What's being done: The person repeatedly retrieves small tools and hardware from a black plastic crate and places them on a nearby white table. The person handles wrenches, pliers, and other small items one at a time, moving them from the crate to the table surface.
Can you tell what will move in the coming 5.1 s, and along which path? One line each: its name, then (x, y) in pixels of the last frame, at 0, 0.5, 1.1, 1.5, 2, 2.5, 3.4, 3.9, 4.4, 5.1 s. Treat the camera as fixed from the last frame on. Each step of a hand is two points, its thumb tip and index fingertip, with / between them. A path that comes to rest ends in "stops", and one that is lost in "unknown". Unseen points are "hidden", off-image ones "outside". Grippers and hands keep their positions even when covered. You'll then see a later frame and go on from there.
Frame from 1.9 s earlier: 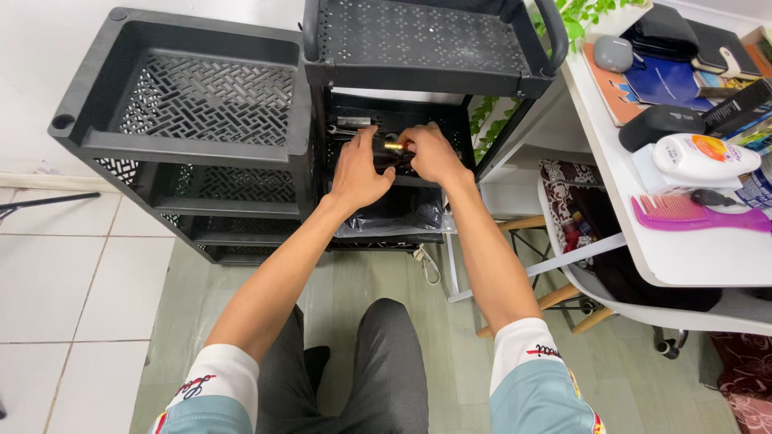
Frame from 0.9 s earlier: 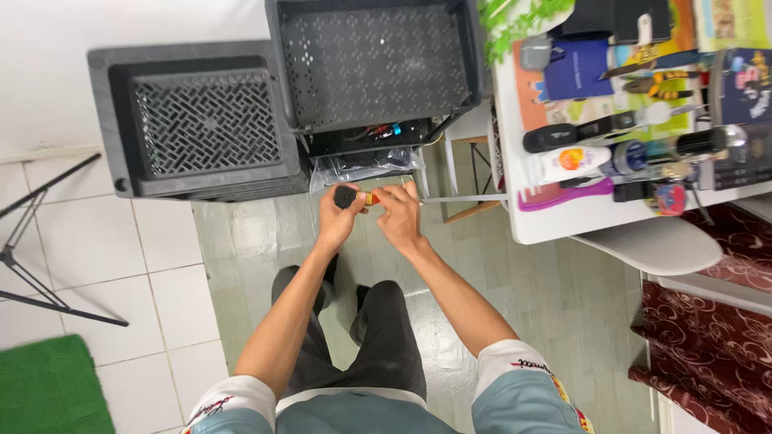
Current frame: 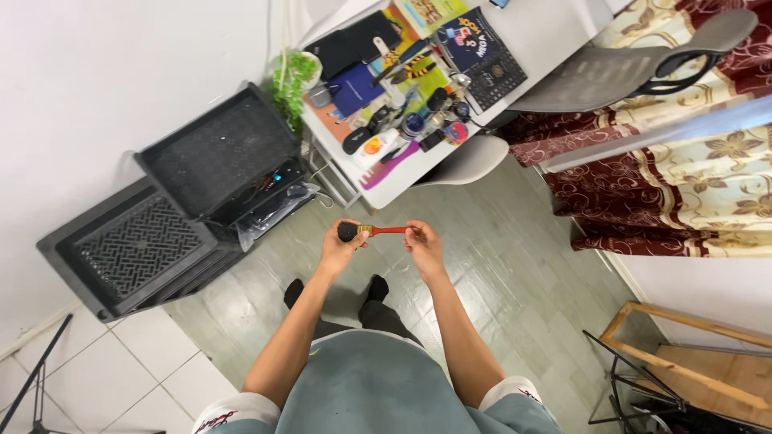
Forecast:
red-handled paintbrush: (375, 230) (470, 194) (494, 88) (472, 34) (440, 57) stops
left hand: (366, 232)/(359, 226) (459, 192)/(455, 190) (479, 85)/(472, 84) (452, 37)/(446, 34) (425, 61)/(416, 56) (436, 70)/(422, 67) (449, 19)/(430, 22) (436, 176)/(414, 183) (385, 245)/(364, 250) (293, 224)/(278, 223)
right hand: (408, 229)/(407, 224) (509, 193)/(507, 189) (537, 78)/(531, 74) (508, 20)/(507, 15) (467, 47)/(461, 45) (466, 45)/(465, 41) (460, 28)/(442, 28) (433, 145)/(412, 138) (391, 211)/(375, 204) (315, 199)/(310, 188)

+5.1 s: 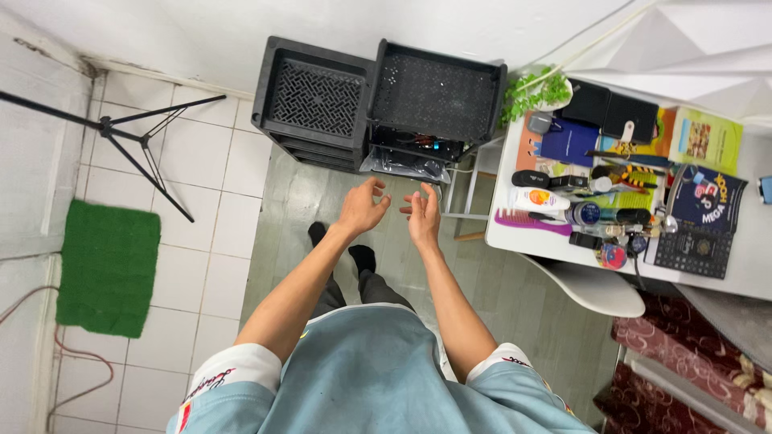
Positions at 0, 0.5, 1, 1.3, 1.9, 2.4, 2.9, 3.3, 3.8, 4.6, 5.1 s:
cylindrical metal socket: hidden hidden hidden hidden (407, 123) (402, 129) (420, 146) (421, 159) (410, 188) (441, 263) (530, 303)
left hand: (388, 198)/(380, 187) (401, 197)/(397, 183) (400, 189)/(400, 178) (404, 178)/(404, 167) (407, 170)/(408, 159) (405, 161)/(400, 150) (409, 145)/(408, 139) (416, 159)/(416, 156) (409, 188)/(397, 188) (436, 259)/(431, 261) (524, 289)/(518, 294)
right hand: (417, 195)/(421, 184) (422, 199)/(430, 193) (419, 182)/(426, 175) (415, 173)/(421, 166) (419, 139)/(422, 133) (407, 135)/(407, 128) (418, 151)/(421, 145) (419, 162)/(424, 155) (417, 191)/(422, 186) (446, 267)/(446, 269) (532, 307)/(540, 306)

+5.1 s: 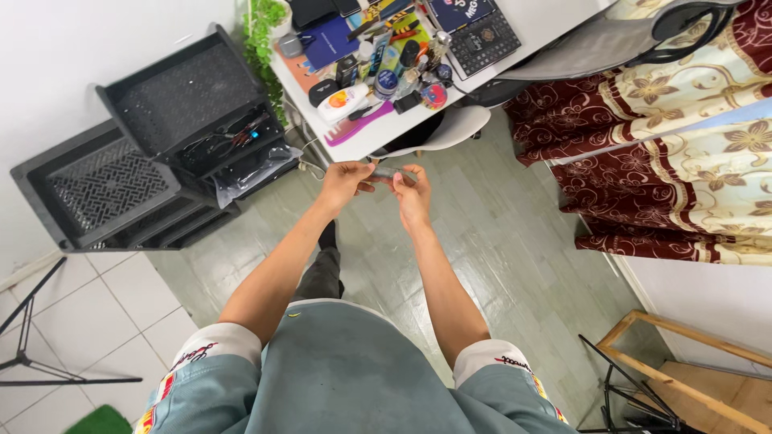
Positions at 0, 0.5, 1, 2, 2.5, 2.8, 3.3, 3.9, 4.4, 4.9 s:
cylindrical metal socket: (388, 174) (424, 87) outside (401, 5) hidden hidden hidden hidden hidden hidden
left hand: (370, 166)/(372, 175) (416, 84)/(406, 87) outside outside outside (345, 63)/(340, 68) (281, 153)/(282, 156) (212, 166)/(216, 170) (228, 184)/(232, 185) (243, 185)/(240, 183)
right hand: (396, 176)/(402, 169) (436, 96)/(439, 85) outside (398, 13)/(396, 6) outside (357, 38)/(347, 36) (300, 113)/(290, 117) (229, 133)/(224, 139) (244, 163)/(244, 162) (264, 181)/(264, 177)

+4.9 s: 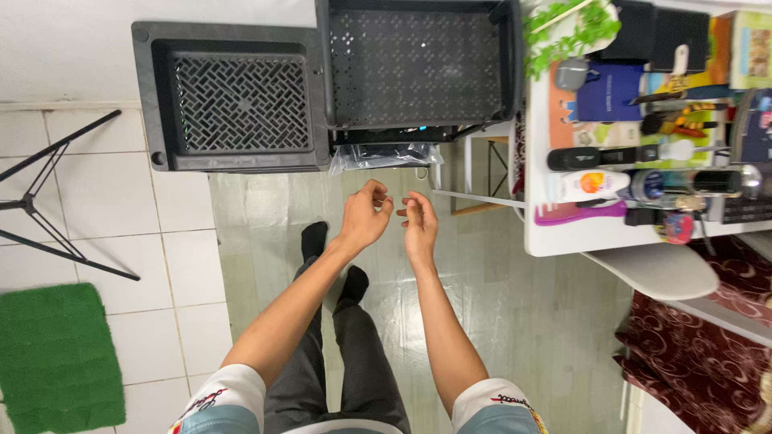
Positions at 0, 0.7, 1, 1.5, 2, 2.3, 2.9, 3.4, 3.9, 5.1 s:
thin metal tool with orange grip: hidden (373, 117) (378, 106) (392, 101) (403, 175) (413, 181) (411, 237) (450, 319) (579, 402) outside
left hand: (390, 202)/(385, 195) (386, 167)/(382, 148) (386, 166)/(382, 149) (388, 159)/(379, 146) (393, 153)/(393, 157) (404, 167)/(401, 168) (390, 222)/(386, 223) (395, 290)/(402, 285) (509, 349)/(495, 333) outside
right hand: (411, 203)/(409, 195) (393, 142)/(394, 132) (396, 108)/(391, 100) (410, 104)/(405, 101) (415, 183)/(415, 177) (424, 185)/(425, 182) (432, 244)/(437, 241) (508, 328)/(513, 322) (646, 425)/(628, 415) outside

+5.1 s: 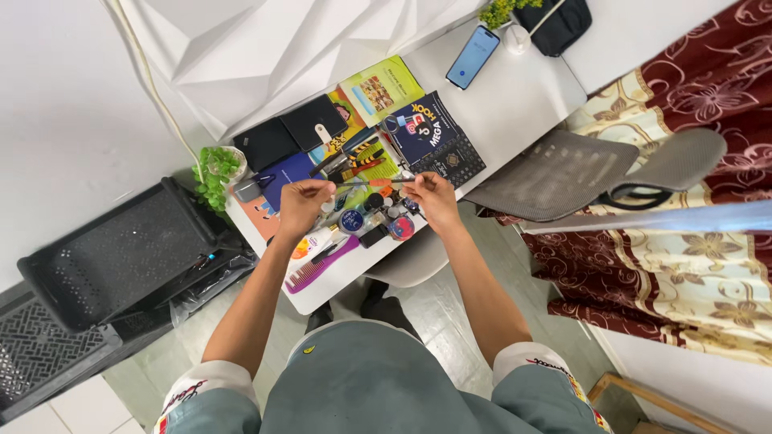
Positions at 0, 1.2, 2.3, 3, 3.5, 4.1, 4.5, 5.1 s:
thin metal tool with orange grip: (380, 182) (361, 139) hidden hidden hidden hidden hidden hidden
left hand: (332, 190)/(334, 189) (331, 169)/(323, 167) (289, 232)/(284, 241) (234, 386)/(224, 383) (190, 368)/(182, 368) (153, 338)/(150, 332) (181, 324)/(171, 314) (203, 270)/(189, 260)
right hand: (417, 177)/(413, 178) (383, 131)/(383, 123) (313, 215)/(309, 209) (244, 343)/(240, 330) (200, 332)/(201, 318) (177, 314)/(186, 300) (187, 304)/(192, 291) (214, 255)/(217, 247)

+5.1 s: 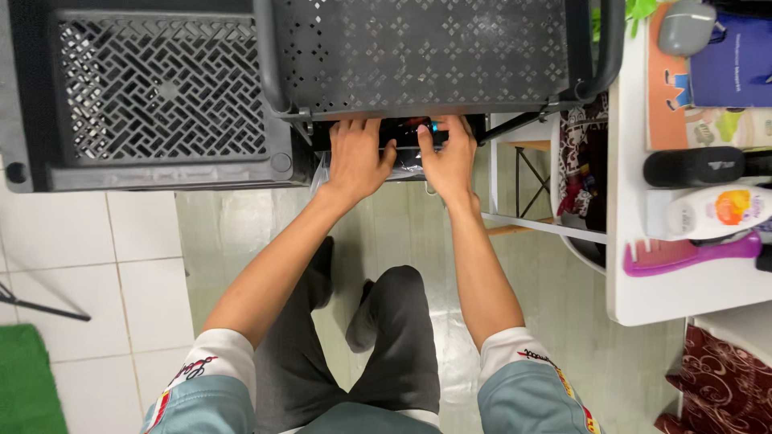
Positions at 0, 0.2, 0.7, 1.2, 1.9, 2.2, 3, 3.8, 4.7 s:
silver open-ended wrench: hidden hidden (404, 94) (402, 92) (399, 137) (410, 140) (409, 250) outside hidden
left hand: (392, 144)/(382, 112) (393, 140)/(381, 109) (385, 132)/(373, 108) (387, 135)/(363, 92) (384, 126)/(382, 111) (384, 148)/(386, 125) (341, 286)/(334, 231) outside unknown
right hand: (423, 129)/(434, 119) (422, 117)/(429, 107) (418, 105)/(417, 82) (420, 94)/(416, 89) (409, 141)/(413, 135) (437, 134)/(440, 119) (498, 245)/(472, 214) outside unknown

